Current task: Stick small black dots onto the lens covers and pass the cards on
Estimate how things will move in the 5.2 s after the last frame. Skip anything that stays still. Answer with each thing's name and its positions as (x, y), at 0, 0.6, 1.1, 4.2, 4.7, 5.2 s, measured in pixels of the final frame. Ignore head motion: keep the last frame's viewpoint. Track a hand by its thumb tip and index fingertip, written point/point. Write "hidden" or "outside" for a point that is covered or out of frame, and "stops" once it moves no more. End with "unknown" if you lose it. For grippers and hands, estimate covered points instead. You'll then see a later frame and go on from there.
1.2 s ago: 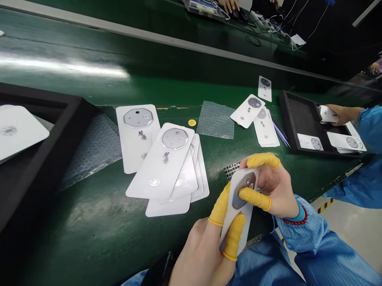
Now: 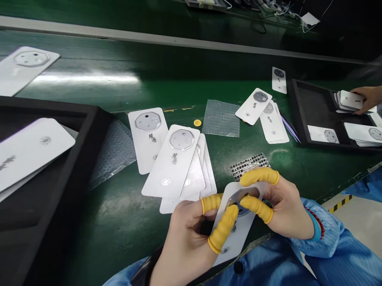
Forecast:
white phone back cover: (279, 80) (279, 80) (279, 80) (279, 80) (307, 52) (321, 38)
left hand: (246, 217)/(240, 228) (242, 207)/(242, 217) (241, 205)/(248, 200) unknown
right hand: (241, 200)/(240, 185) (246, 202)/(238, 196) (243, 212)/(235, 202) (309, 97)/(310, 98) unknown

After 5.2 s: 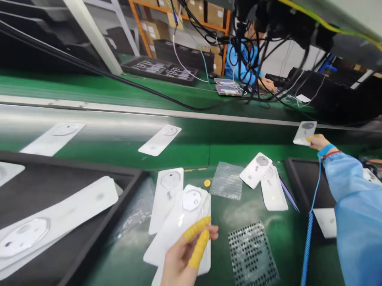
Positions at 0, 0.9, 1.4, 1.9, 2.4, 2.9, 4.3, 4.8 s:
white phone back cover: (305, 133) (221, 262) (221, 262) (221, 262) (221, 262) outside outside outside
clear sheet of black dots: (253, 254) outside outside outside (260, 246) (277, 248) stops
left hand: (206, 235)/(208, 225) outside outside outside (250, 259)/(244, 256) outside/(240, 248) outside/(249, 275) outside/(256, 282)
right hand: (301, 129)/(301, 132) outside outside outside (265, 258)/(258, 252) outside outside/(285, 272) outside/(281, 274)

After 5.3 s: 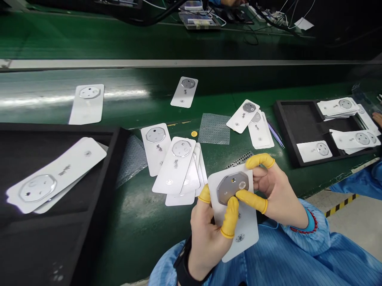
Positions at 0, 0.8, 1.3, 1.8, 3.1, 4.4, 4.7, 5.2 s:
white phone back cover: (235, 212) (228, 213) (228, 207) hidden (245, 199) (245, 199) (245, 199) (238, 201)
clear sheet of black dots: (241, 161) (241, 161) (241, 161) (247, 168) (244, 172) (244, 171) (245, 171) (244, 161)
left hand: (237, 200)/(231, 182) (232, 193)/(223, 178) (233, 193)/(225, 180) unknown
right hand: (235, 203)/(248, 172) (251, 189)/(243, 170) (251, 184)/(242, 167) (254, 179)/(247, 173) (242, 183)/(234, 187) (239, 179)/(232, 179) (243, 176)/(236, 177) (239, 184)/(236, 184)

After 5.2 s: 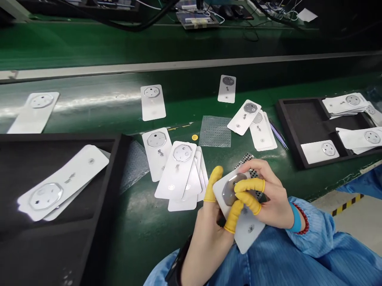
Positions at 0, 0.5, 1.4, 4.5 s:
white phone back cover: (240, 210) (242, 200) (250, 223) hidden
white phone back cover: (227, 88) (227, 88) (227, 88) (183, 175)
left hand: (237, 202)/(216, 169) (243, 218)/(226, 172) (245, 224)/(232, 179) (194, 174)/(175, 157)
right hand: (240, 192)/(237, 193) (243, 196)/(242, 196) (241, 204)/(251, 178) (240, 193)/(239, 177)

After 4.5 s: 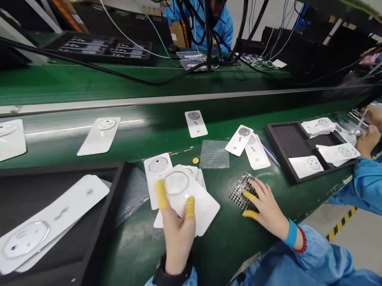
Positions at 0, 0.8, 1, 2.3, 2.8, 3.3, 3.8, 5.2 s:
white phone back cover: (190, 199) (240, 214) (240, 214) (242, 212) (247, 214) (241, 217) (197, 224) (246, 223)
clear sheet of black dots: (245, 191) (241, 198) (240, 197) (235, 181) (235, 181) (235, 181) (243, 190) (241, 200)
left hand: (200, 196)/(180, 182) (243, 201)/(244, 205) (243, 203)/(242, 205) (245, 226)/(219, 201) (240, 230)/(230, 204) (244, 222)/(235, 201) (199, 206)/(185, 195) (234, 197)/(232, 204)
right hand: (243, 213)/(240, 196) (245, 205)/(239, 200) (247, 203)/(239, 203) (248, 206)/(256, 186) (253, 207)/(264, 186) (247, 208)/(255, 187) (250, 197)/(244, 191) (246, 206)/(242, 213)

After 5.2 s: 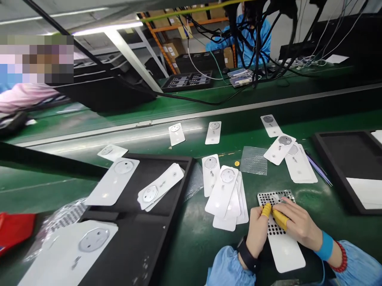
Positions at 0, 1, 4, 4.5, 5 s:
white phone back cover: (282, 237) (278, 220) hidden hidden hidden
white phone back cover: (271, 126) (271, 126) (294, 119) (232, 196) (260, 214)
clear sheet of black dots: (277, 211) (284, 207) (284, 207) (284, 207) (278, 206)
left hand: (269, 205)/(267, 212) (276, 231)/(277, 205) (246, 198)/(246, 193) (245, 194)/(216, 174) (262, 207)/(262, 211)
right hand: (282, 218)/(277, 224) (282, 215)/(280, 215) (296, 107)/(300, 105) (262, 229)/(262, 203) (286, 226)/(276, 215)

